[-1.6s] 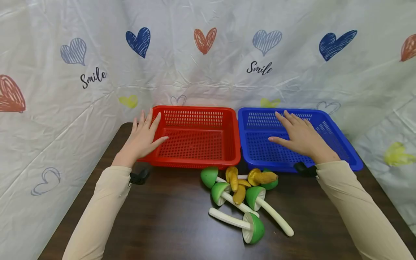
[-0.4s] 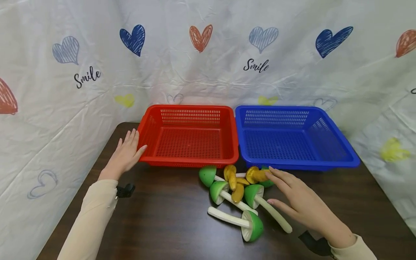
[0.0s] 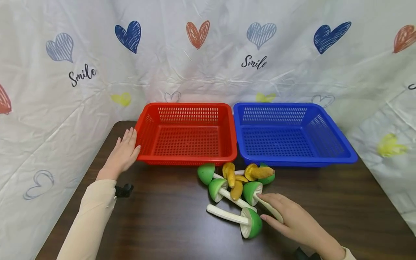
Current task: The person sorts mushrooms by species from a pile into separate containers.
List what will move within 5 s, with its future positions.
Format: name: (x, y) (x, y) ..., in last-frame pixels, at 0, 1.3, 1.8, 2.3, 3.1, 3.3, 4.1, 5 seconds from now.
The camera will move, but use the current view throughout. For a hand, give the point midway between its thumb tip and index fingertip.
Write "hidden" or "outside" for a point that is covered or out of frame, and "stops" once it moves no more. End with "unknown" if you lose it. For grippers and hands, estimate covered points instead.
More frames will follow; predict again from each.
green-capped mushroom with white stem: (239, 219) (237, 221) (238, 218) (236, 214) (231, 187) (230, 180) (215, 156) (208, 140)
right hand: (264, 206) (252, 224) (253, 222) (252, 217) (248, 190) (247, 183) (232, 158) (223, 139)

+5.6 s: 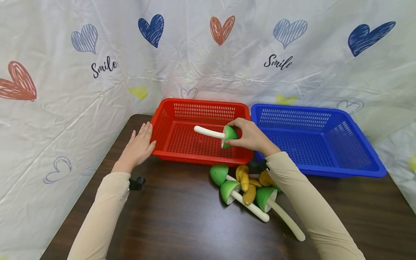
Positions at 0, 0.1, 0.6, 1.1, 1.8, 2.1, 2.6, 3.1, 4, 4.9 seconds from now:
green-capped mushroom with white stem: (219, 135) (217, 136) (218, 132) (210, 134) (209, 142) (207, 142) (209, 142) (209, 132) (210, 136) (210, 136)
right hand: (232, 135) (230, 135) (230, 132) (221, 133) (220, 138) (219, 140) (222, 138) (224, 134) (229, 139) (244, 146)

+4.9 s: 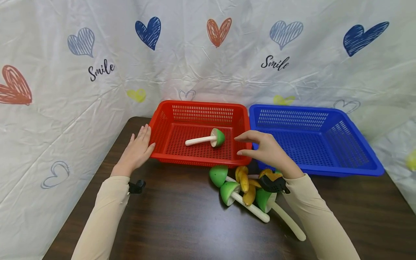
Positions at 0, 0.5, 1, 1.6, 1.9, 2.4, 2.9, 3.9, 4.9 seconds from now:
right hand: (243, 147) (257, 160) (278, 179) (292, 201) (294, 210) (296, 214) (294, 215) (292, 218) (293, 219)

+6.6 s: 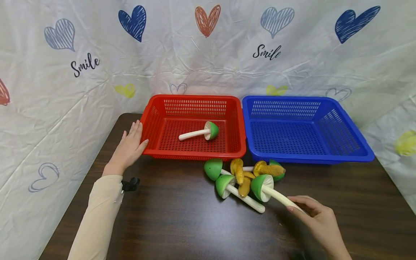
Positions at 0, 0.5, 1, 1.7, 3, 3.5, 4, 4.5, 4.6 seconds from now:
green-capped mushroom with white stem: (274, 194) (274, 193) (270, 188) (259, 174) (233, 155) (220, 147) (212, 144) (207, 142) (206, 141)
right hand: (294, 203) (295, 202) (291, 197) (281, 183) (252, 159) (237, 150) (227, 145) (223, 143) (222, 143)

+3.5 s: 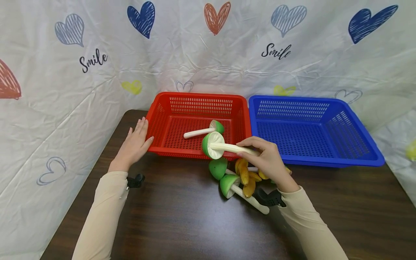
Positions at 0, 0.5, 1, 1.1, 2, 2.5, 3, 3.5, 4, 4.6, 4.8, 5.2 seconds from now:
green-capped mushroom with white stem: (226, 147) (218, 144) (212, 141) (212, 141) (205, 141) (206, 145) (211, 148) stops
right hand: (243, 151) (233, 145) (228, 143) (228, 142) (219, 143) (217, 144) (221, 140) (228, 144) (235, 151) (249, 163) (252, 165) (263, 177)

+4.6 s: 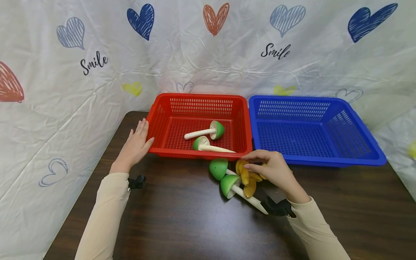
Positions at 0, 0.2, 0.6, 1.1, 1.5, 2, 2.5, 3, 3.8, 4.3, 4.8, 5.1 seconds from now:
green-capped mushroom with white stem: (241, 194) (241, 194) (241, 194) (241, 194) (241, 194) (241, 195) (240, 195) (239, 195) (242, 191) (242, 188) (244, 187) (245, 185)
right hand: (249, 163) (253, 166) (264, 177) (274, 193) (268, 202) (260, 207) (259, 208) (259, 207) (263, 205) (265, 204) (267, 202) (268, 202)

